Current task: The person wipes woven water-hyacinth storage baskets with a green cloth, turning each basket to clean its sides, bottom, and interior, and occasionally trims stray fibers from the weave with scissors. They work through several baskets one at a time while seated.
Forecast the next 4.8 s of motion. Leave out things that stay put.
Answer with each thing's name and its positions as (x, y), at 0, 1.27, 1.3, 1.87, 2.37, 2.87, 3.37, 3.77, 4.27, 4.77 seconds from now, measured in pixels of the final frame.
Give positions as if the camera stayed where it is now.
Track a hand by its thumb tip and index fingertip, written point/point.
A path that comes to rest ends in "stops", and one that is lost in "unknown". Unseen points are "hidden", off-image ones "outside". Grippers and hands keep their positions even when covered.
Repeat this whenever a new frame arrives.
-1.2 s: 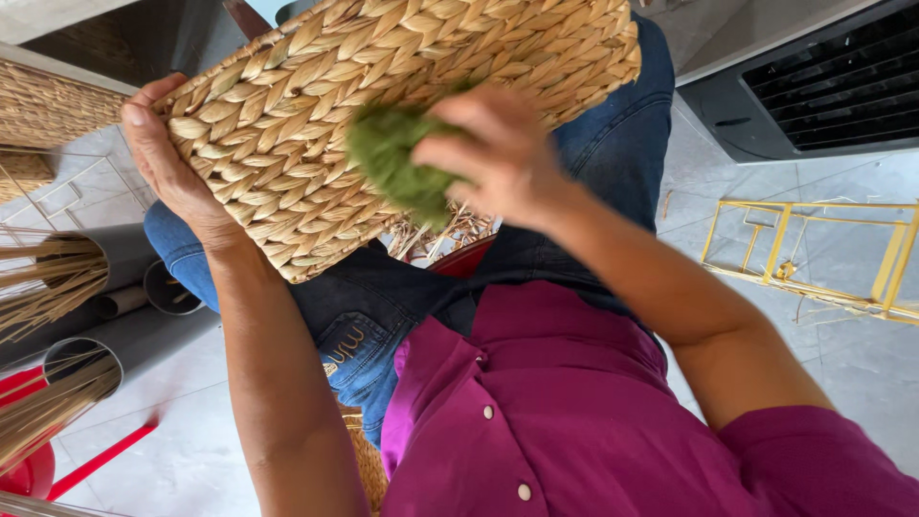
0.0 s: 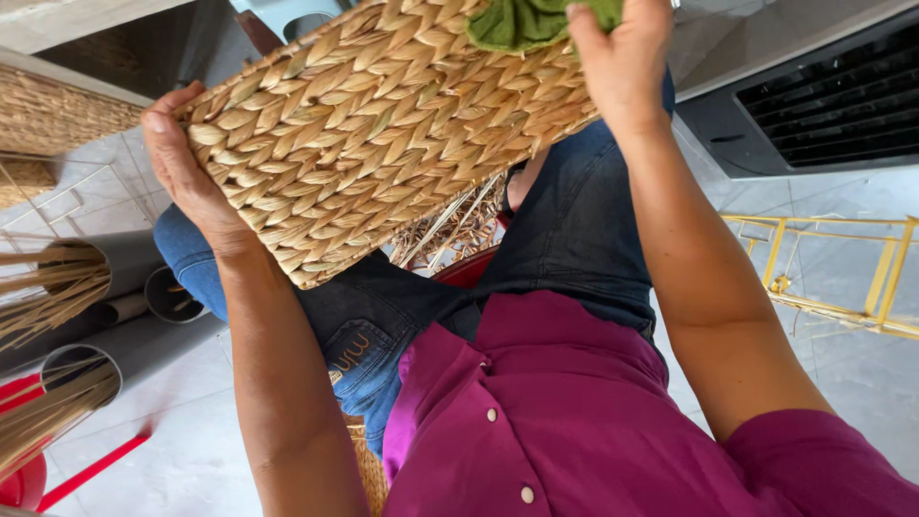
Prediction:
woven water-hyacinth basket: (391, 126) (435, 115) (436, 117) (415, 128) (412, 95) (412, 95) (412, 95) (412, 95) (412, 95) (404, 96)
green cloth: (534, 20) (377, 59) stops
metal scissors: hidden hidden hidden hidden (738, 52) (659, 150) (638, 150) (578, 152) (597, 139) (614, 151)
left hand: (147, 122)/(196, 97) (173, 89)/(209, 81) (171, 91)/(208, 82) (142, 110)/(177, 93) (409, 137)/(414, 120) (540, 119)/(537, 114) (531, 109)/(525, 108) (532, 107)/(525, 103) (513, 68)/(509, 65) (512, 139)/(503, 137)

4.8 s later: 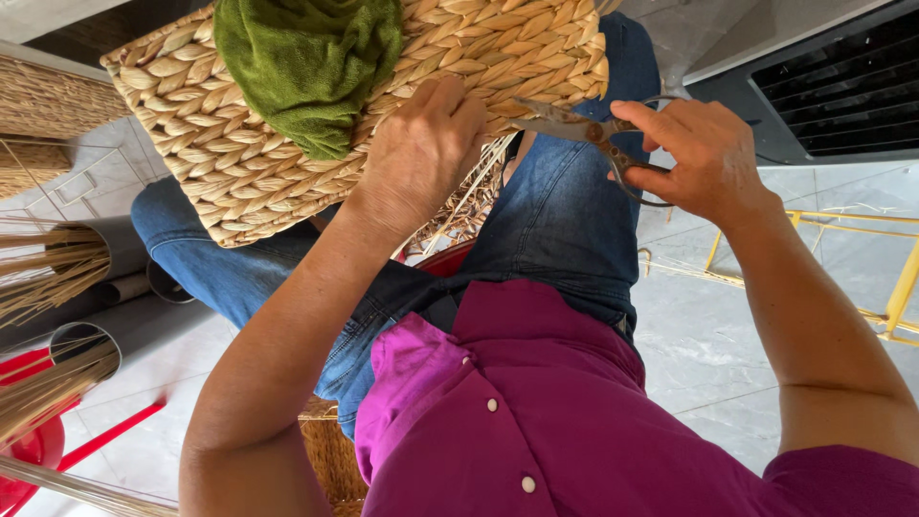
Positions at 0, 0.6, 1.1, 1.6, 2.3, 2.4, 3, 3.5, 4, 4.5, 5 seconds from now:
metal scissors: (595, 132) (566, 129) (552, 135) (565, 182) (613, 125) (606, 119) (584, 71) (558, 70) (622, 60) (630, 58) (642, 58)
left hand: (476, 123)/(464, 121) (477, 132)/(470, 117) (472, 131)/(467, 119) (456, 209)/(470, 199) (477, 170)/(490, 117) (471, 164)/(482, 118) (458, 28)/(447, 34) (460, 19)/(451, 24) (276, 225)/(257, 205) (294, 254)/(277, 246) (280, 251)/(268, 241)
right hand: (626, 168)/(618, 113) (604, 159)/(584, 106) (587, 167)/(566, 120) (604, 202)/(576, 163) (606, 170)/(618, 112) (605, 164)/(614, 105) (622, 107)/(602, 54) (599, 119)/(573, 58) (606, 86)/(620, 39) (611, 78)/(632, 33) (621, 79)/(643, 35)

